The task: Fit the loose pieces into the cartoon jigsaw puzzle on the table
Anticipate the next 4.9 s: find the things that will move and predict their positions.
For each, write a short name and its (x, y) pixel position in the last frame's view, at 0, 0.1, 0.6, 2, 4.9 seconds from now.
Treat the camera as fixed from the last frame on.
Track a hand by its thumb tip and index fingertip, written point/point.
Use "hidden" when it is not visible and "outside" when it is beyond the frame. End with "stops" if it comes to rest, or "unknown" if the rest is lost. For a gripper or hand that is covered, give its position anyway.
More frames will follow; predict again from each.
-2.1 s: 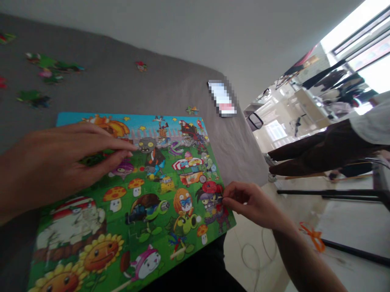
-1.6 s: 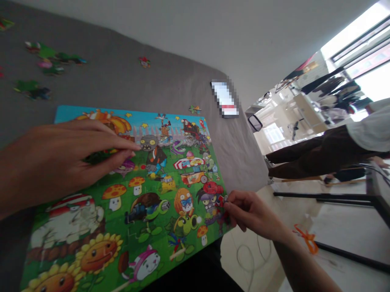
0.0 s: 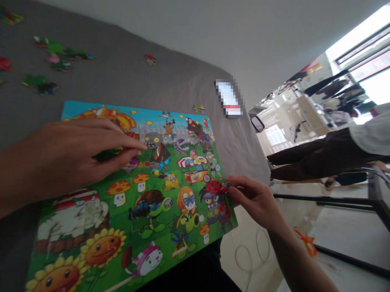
red and purple jigsaw piece: (225, 187) (225, 188) (220, 186) (217, 180) (221, 199)
right hand: (229, 189)/(223, 184) (228, 190)/(225, 188) (222, 189)/(221, 188) (221, 178)/(213, 176) (225, 215)/(217, 206)

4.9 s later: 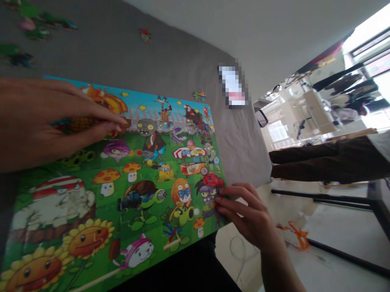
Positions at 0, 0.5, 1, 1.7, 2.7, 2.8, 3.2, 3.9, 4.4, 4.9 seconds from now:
green and orange jigsaw piece: (199, 95) (199, 95) (195, 100) (190, 120) (199, 147) (198, 148) (203, 155) (198, 160) (198, 157) (194, 158)
right hand: (221, 210)/(212, 200) (220, 235)/(216, 207) (196, 99)/(197, 99) (192, 121)/(187, 121) (200, 153)/(185, 146) (200, 154)/(187, 150) (206, 161)/(204, 157) (199, 165)/(197, 160) (199, 161)/(204, 158) (202, 155)/(192, 164)

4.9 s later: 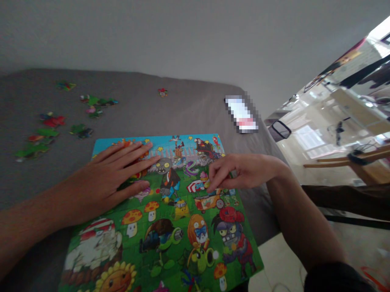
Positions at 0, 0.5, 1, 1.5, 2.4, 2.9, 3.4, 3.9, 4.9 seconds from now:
green and black jigsaw piece: (81, 131) (81, 131) (81, 131) (81, 131) (81, 131) (78, 134) (100, 137) (151, 235) (151, 242)
left hand: (146, 187)/(160, 159) (146, 186)/(161, 159) (146, 185)/(161, 159) (145, 184)/(160, 159) (149, 189)/(160, 163) (74, 137)/(82, 119) (90, 140)/(98, 141) (149, 241)/(162, 234) (143, 249)/(151, 247)
right hand: (216, 188)/(208, 198) (214, 201)/(196, 186) (223, 207)/(210, 193) (220, 210)/(208, 191) (210, 199)/(191, 170) (207, 192)/(189, 160) (202, 157)/(193, 153) stops

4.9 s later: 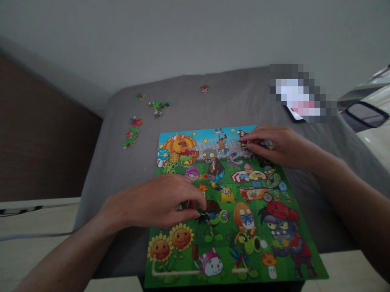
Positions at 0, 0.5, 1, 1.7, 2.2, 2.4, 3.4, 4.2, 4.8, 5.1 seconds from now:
pink and green jigsaw piece: (158, 113) (158, 113) (158, 113) (158, 113) (158, 113) (158, 113) (158, 113) (159, 115) (155, 126) (203, 159)
left hand: (198, 215)/(203, 216) (204, 228)/(213, 212) (198, 214)/(206, 200) (199, 235)/(207, 213) (201, 242)/(210, 214) (221, 233)/(208, 205) (179, 142)/(180, 134) (163, 127)/(162, 119) (159, 127)/(160, 123) (201, 160)/(214, 150)
right hand: (249, 147)/(238, 145) (249, 147)/(239, 144) (249, 147)/(239, 145) (247, 147)/(239, 145) (248, 147)/(239, 145) (249, 147)/(240, 145) (246, 147)/(236, 146) (246, 146)/(236, 145) (248, 143)/(237, 144) (239, 152)/(228, 144)

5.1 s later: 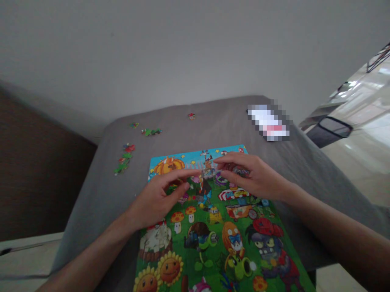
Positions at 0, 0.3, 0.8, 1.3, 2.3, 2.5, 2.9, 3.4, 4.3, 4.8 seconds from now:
pink and green jigsaw piece: (191, 182) (213, 200) (231, 170) (229, 179) (233, 186) (233, 186) (233, 186) (233, 186) (233, 186) hidden
dark green jigsaw piece: (155, 132) (155, 132) (155, 132) (155, 132) (155, 132) (155, 132) (168, 139) (219, 189) (243, 190) (238, 190)
left hand: (190, 183)/(201, 173) (205, 203)/(214, 186) (190, 191)/(199, 181) (191, 197)/(204, 192) (158, 154)/(162, 146) (152, 136)/(153, 125) (168, 141)/(167, 137) (218, 189)/(216, 191) (203, 187)/(210, 171) unknown
right hand: (222, 174)/(213, 167) (209, 196)/(203, 197) (233, 171)/(234, 164) (228, 184)/(225, 181) (228, 178)/(221, 166) (229, 176)/(220, 161) (231, 157)/(226, 152) (218, 201)/(207, 187) (247, 193)/(249, 190) (242, 192)/(231, 193)

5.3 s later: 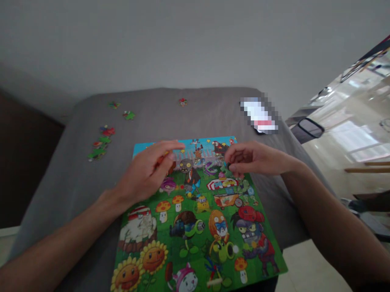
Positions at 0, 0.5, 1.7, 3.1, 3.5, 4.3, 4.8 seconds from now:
red and white jigsaw piece: (182, 102) (182, 102) (182, 102) (212, 190) (238, 195) (234, 185) (244, 204)
left hand: (173, 155)/(184, 149) (173, 158)/(182, 154) (171, 160)/(181, 155) (209, 188)/(216, 188) (236, 193)/(239, 196) (239, 186)/(233, 188) (250, 206)/(259, 205)
right hand: (227, 171)/(226, 166) (210, 173)/(189, 178) (192, 178)/(193, 180) (224, 137)/(220, 140) stops

